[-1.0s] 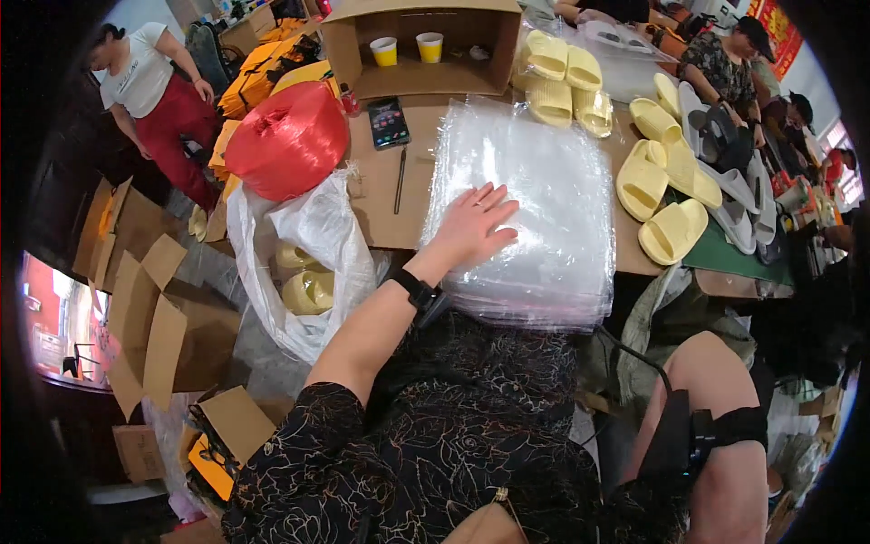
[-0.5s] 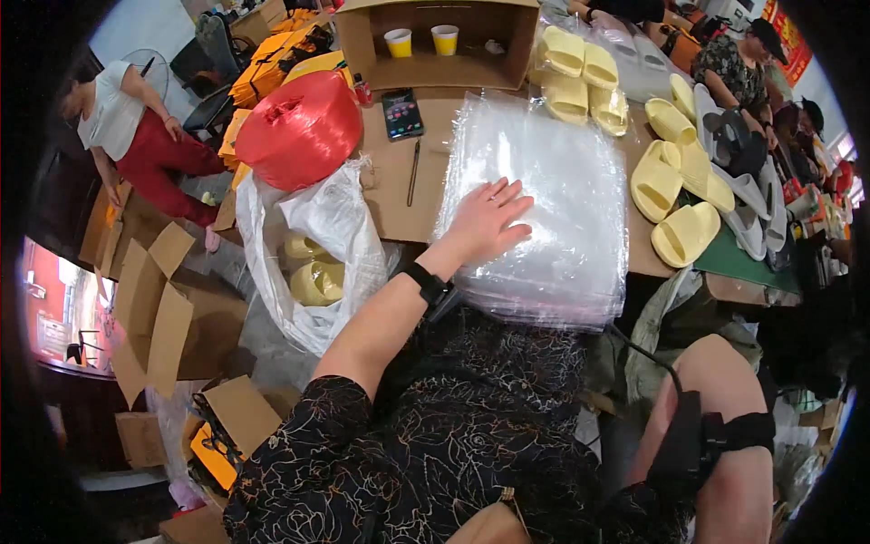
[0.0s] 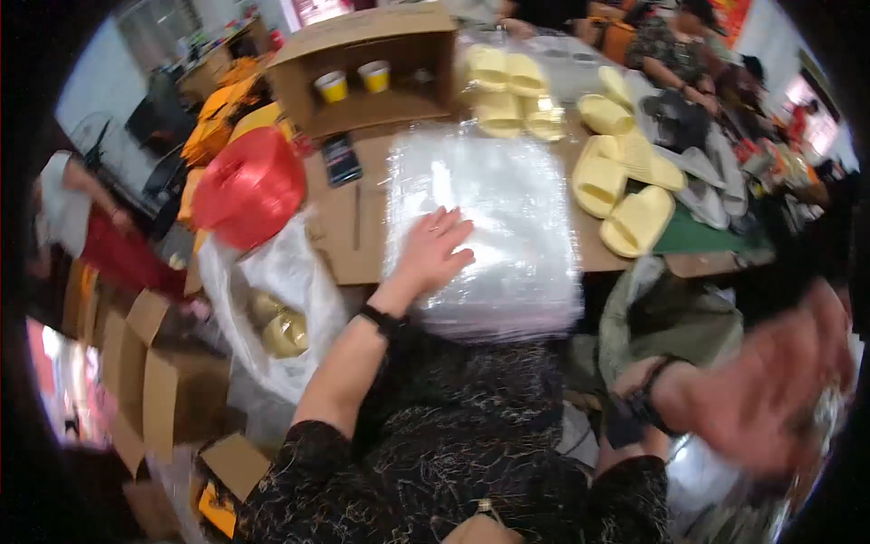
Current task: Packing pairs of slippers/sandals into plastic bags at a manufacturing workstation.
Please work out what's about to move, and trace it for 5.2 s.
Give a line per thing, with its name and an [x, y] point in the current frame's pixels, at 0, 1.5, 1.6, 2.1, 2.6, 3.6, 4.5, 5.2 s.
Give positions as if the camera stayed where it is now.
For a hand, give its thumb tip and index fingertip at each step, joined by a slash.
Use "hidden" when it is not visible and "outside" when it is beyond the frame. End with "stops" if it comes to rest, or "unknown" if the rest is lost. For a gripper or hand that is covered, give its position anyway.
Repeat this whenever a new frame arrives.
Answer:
pair of yellow slippers: [618, 199] [603, 200] [608, 193] [516, 183] [503, 210] [507, 229] [576, 270] [565, 288]
clear plastic bag: [481, 224] [481, 224] [481, 224] [481, 224] [481, 224] [481, 224] [465, 213] [465, 205]
left hand: [460, 255]/[460, 224] [466, 257]/[463, 227] [467, 256]/[465, 226] [465, 256]/[462, 226] [465, 256]/[459, 229] [466, 257]/[462, 223] [468, 284]/[464, 225] [480, 283]/[486, 249]

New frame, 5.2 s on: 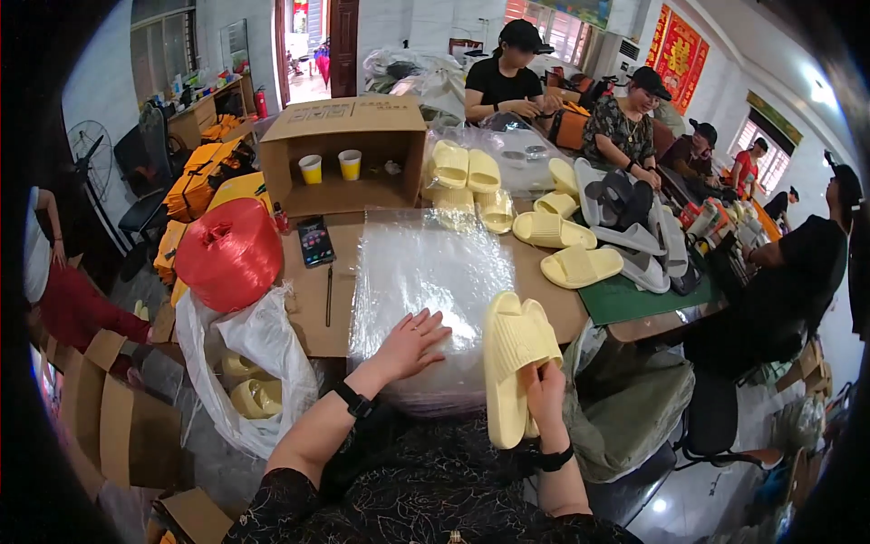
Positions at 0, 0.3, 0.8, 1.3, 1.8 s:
pair of yellow slippers: [521, 362] [510, 366] [511, 370] [495, 379] [480, 376]
left hand: [443, 359]/[449, 329] [439, 347]/[448, 326] [437, 347]/[447, 327] [428, 311]/[439, 308] [449, 331]/[457, 311]
right hand: [528, 361]/[532, 357] [520, 363]/[523, 361] [523, 365]/[527, 360] [514, 378]/[510, 364] [482, 372]/[499, 375]

